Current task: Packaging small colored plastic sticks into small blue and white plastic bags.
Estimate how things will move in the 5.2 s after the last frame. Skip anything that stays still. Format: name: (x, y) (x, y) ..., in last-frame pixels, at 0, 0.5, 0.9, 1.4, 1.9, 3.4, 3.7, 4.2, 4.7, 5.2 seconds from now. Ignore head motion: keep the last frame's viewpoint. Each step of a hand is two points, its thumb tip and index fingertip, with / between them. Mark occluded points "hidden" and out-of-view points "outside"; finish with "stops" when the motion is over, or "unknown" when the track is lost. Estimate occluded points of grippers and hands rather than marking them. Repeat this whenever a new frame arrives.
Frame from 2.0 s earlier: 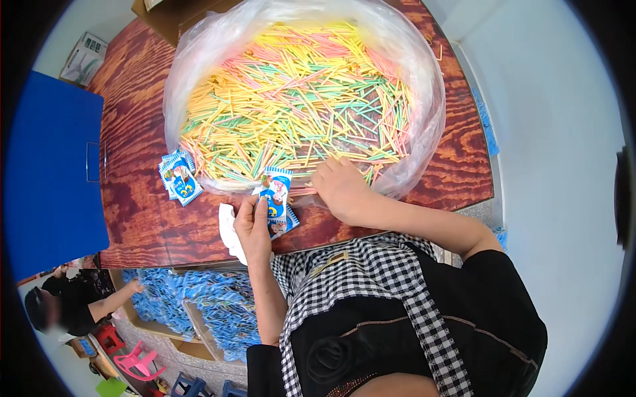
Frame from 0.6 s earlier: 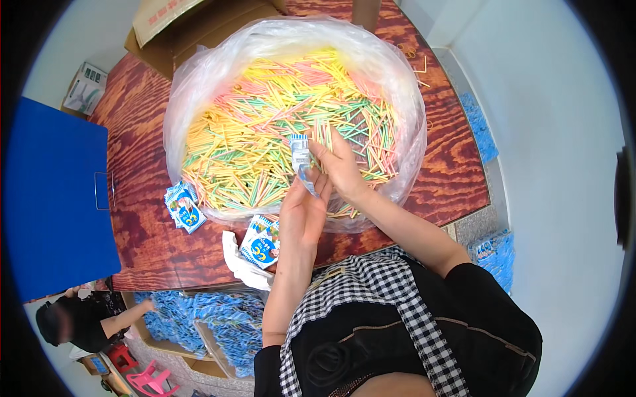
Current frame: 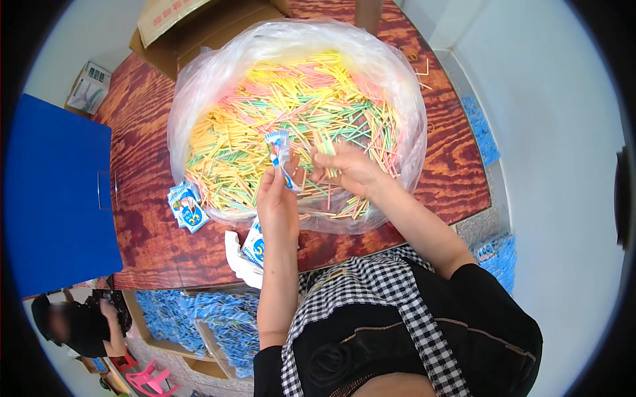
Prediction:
blue and white plastic bag: (281, 159) (339, 161) (301, 158) (285, 161) (329, 222) (244, 219) (247, 218) (248, 218) stops
bunch of colored plastic sticks: (327, 155) (330, 147) (333, 140) (321, 150) (327, 174) (326, 194) (326, 194) (326, 193) (325, 192) (322, 188)
left hand: (278, 170)/(283, 160) (322, 162)/(325, 153) (296, 171)/(305, 153) (294, 174)/(301, 162) (303, 219)/(305, 209) (239, 231)/(243, 226) stops
right hand: (319, 149)/(310, 149) (310, 171)/(301, 158) (327, 128)/(319, 140) (310, 150)/(308, 153) (314, 182)/(310, 175) (316, 205)/(314, 199) (317, 205)/(314, 199) unknown

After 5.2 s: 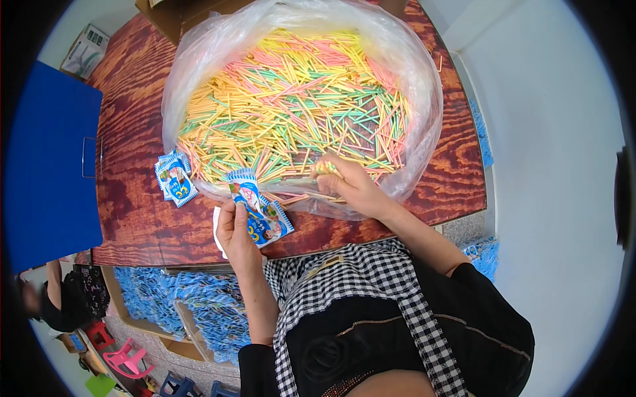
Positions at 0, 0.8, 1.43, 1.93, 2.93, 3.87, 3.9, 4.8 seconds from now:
blue and white plastic bag: (246, 195) (248, 196) (245, 196) (245, 196) (280, 197) (306, 211) (307, 209) (298, 192)
bunch of colored plastic sticks: (327, 169) (343, 144) (349, 149) (341, 159) (338, 168) (330, 195) (330, 194) (314, 179)
left hand: (236, 206)/(241, 201) (238, 207)/(242, 201) (239, 208)/(239, 198) (237, 208)/(240, 199) (259, 205)/(262, 199) (287, 210)/(289, 202) (289, 210)/(291, 203) (282, 203)/(283, 193)
right hand: (319, 179)/(315, 174) (339, 145)/(331, 144) (343, 147)/(334, 143) (331, 162)/(326, 163) (327, 173)/(321, 168) (333, 206)/(330, 197) (333, 207)/(329, 197) (312, 198)/(309, 180)

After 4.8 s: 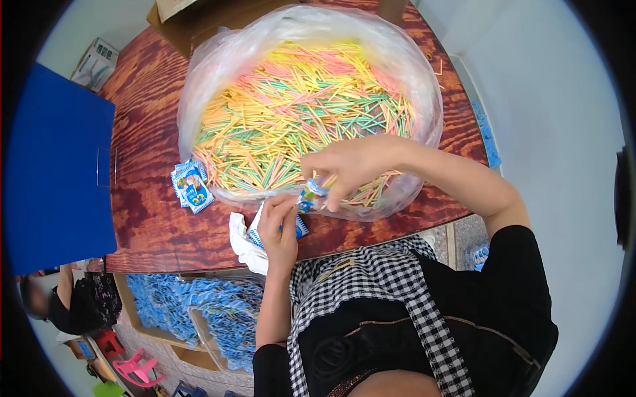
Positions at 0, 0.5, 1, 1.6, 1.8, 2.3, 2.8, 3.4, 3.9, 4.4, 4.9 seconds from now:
blue and white plastic bag: (311, 196) (275, 205) (255, 217) (231, 221) (223, 220) (194, 187) (203, 202) stops
bunch of colored plastic sticks: hidden hidden hidden hidden hidden hidden (294, 148) (341, 141) (334, 142) (338, 136) (327, 137)
left hand: (296, 208)/(296, 198) (283, 199)/(278, 186) (265, 219)/(259, 201) (226, 219)/(227, 210) (213, 219)/(214, 213) (181, 183)/(175, 181) (206, 197)/(193, 189) (269, 206)/(270, 196) (286, 172)/(296, 158) (300, 160)/(295, 142) (310, 129)/(309, 124)
right hand: (325, 200)/(321, 184) (276, 202)/(271, 186) (270, 219)/(266, 211) (253, 224)/(242, 214) (254, 223)/(245, 212) (282, 181)/(271, 165) (296, 155)/(296, 142) (333, 132)/(325, 141) (329, 137)/(317, 141) (333, 142)/(336, 139) (330, 148)/(333, 158)

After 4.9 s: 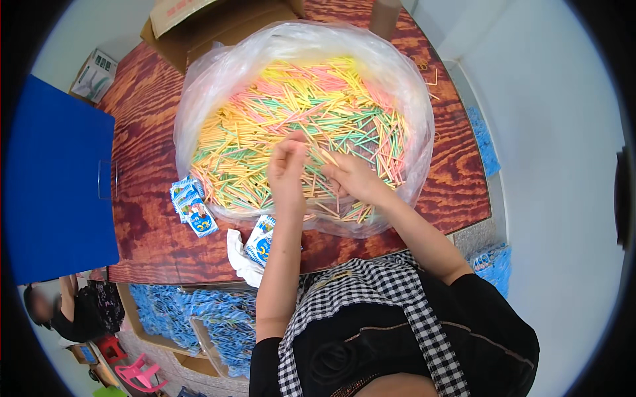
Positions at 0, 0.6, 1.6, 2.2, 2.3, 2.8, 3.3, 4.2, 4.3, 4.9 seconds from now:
blue and white plastic bag: (263, 245) (263, 245) (263, 245) (276, 240) (274, 239) (259, 236) (236, 233) (241, 241) (240, 238) (266, 233)
bunch of colored plastic sticks: (320, 155) (323, 166) (330, 188) (329, 199) stops
left hand: (303, 148)/(302, 142) (290, 168)/(317, 156) (296, 213)/(286, 185) (271, 236)/(256, 234) (268, 235)/(253, 234) (247, 230)/(244, 236) (222, 231)/(225, 230) (231, 237)/(236, 237) (233, 238)/(238, 239) (251, 233)/(254, 227)
right hand: (323, 165)/(327, 175) (311, 173)/(315, 159) (321, 197)/(314, 191) (317, 209)/(315, 206) (317, 209)/(315, 207) (315, 210)/(314, 209) (315, 211)/(313, 209) stops

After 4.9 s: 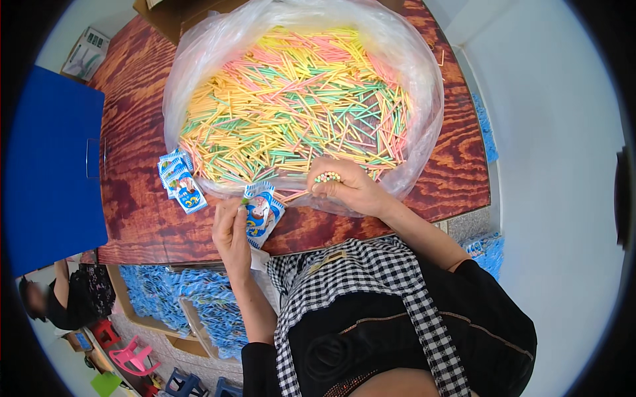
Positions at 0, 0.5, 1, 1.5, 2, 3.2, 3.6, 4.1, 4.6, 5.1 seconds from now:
blue and white plastic bag: (256, 209) (254, 209) (254, 211) (255, 209) (293, 196) (326, 219) (302, 202) (289, 207) (280, 204) (270, 205)
left hand: (241, 209)/(244, 202) (239, 208)/(242, 203) (238, 207)/(237, 203) (241, 205)/(243, 203) (279, 193)/(280, 189) (329, 199)/(326, 185) (314, 183)/(306, 164) (286, 194)/(289, 182) (281, 199)/(276, 190) (284, 200)/(280, 193)
right hand: (313, 190)/(312, 189) (314, 191)/(312, 190) (313, 192)/(312, 191) (314, 191)/(311, 190) (329, 186)/(329, 179) (310, 209)/(302, 165) (301, 167)/(299, 158) (302, 183)/(295, 175) (296, 196)/(292, 191) (298, 195)/(294, 192)

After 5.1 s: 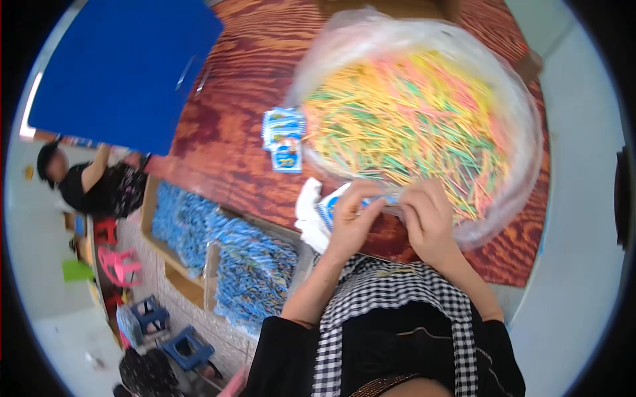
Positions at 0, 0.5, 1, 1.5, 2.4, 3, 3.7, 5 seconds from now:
blue and white plastic bag: (386, 200) (328, 186) (295, 151) (297, 156) stops
blue and white plastic bag: (332, 207) (332, 207) (332, 207) (332, 207) (357, 200) (372, 196) (298, 192) (350, 195)
stack of blue and white plastic bags: hidden hidden hidden hidden (332, 217) (382, 214) (340, 206) (362, 207)
left hand: (382, 202)/(382, 194) (327, 167)/(328, 165) (288, 136)/(282, 130) (306, 184)/(302, 173) (326, 208)/(318, 189) (363, 200)/(357, 207) (284, 198)/(289, 199) (335, 202)/(336, 197)
right hand: (403, 204)/(404, 200) (419, 191)/(418, 189) (413, 201)/(411, 199) (377, 203)/(381, 197) (364, 191)/(372, 189) (396, 197)/(400, 195) (356, 202)/(359, 185) (426, 154)/(430, 154)

